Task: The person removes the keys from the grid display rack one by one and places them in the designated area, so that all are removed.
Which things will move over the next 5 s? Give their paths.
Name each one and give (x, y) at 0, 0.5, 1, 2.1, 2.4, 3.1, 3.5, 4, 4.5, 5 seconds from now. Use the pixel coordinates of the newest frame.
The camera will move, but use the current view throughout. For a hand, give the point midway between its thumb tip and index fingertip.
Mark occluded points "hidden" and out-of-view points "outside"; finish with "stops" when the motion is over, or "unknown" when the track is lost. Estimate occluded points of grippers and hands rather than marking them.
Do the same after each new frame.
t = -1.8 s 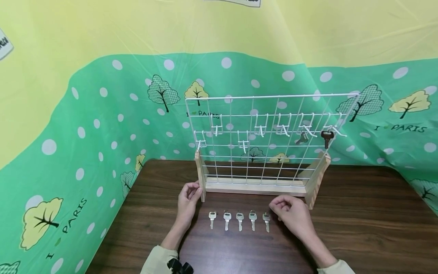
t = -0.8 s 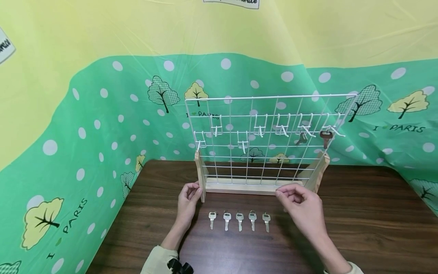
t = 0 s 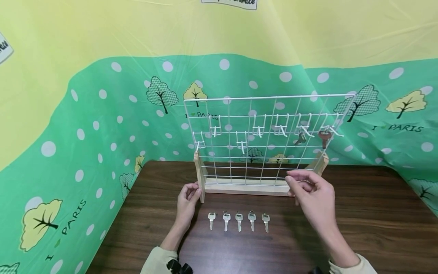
silver key with ring: (300, 139) (300, 139) (300, 139) (302, 140) (302, 144) (305, 147) (303, 158) (303, 174) (298, 186) (295, 194)
right hand: (295, 176) (309, 154) (310, 141) (311, 139) (313, 141) (318, 143) (315, 155) (313, 171) (308, 185) (305, 192)

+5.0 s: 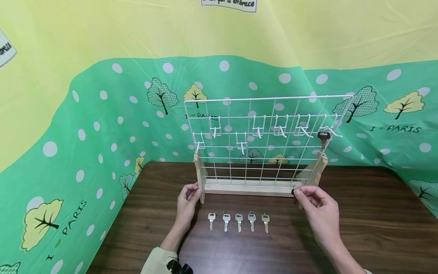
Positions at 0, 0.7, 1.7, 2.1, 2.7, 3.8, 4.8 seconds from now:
silver key with ring: (294, 194) (285, 207) (280, 217) (278, 221) stops
right hand: (304, 192) (295, 201) (288, 212) (286, 216) (286, 216) (289, 215) (294, 200)

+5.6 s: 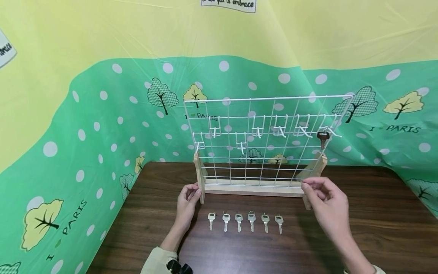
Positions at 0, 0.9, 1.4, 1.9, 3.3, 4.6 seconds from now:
silver key with ring: (323, 139) (323, 139) (323, 138) (323, 137) (323, 147) (329, 150)
right hand: (312, 184) (337, 153) (339, 139) (336, 138) (336, 138) (344, 142)

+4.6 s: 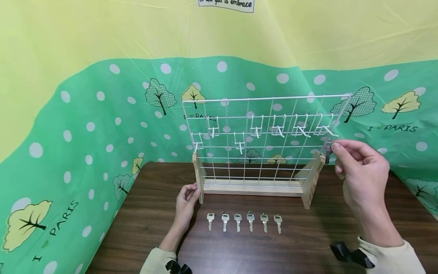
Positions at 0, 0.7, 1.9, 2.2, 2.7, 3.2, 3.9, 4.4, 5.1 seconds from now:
silver key with ring: (328, 150) (324, 166) (307, 199) (304, 205) (297, 214) (294, 219) (294, 223) stops
right hand: (342, 142) (336, 160) (316, 191) (312, 198) (306, 207) (303, 214) (303, 218) (303, 219) (301, 222)

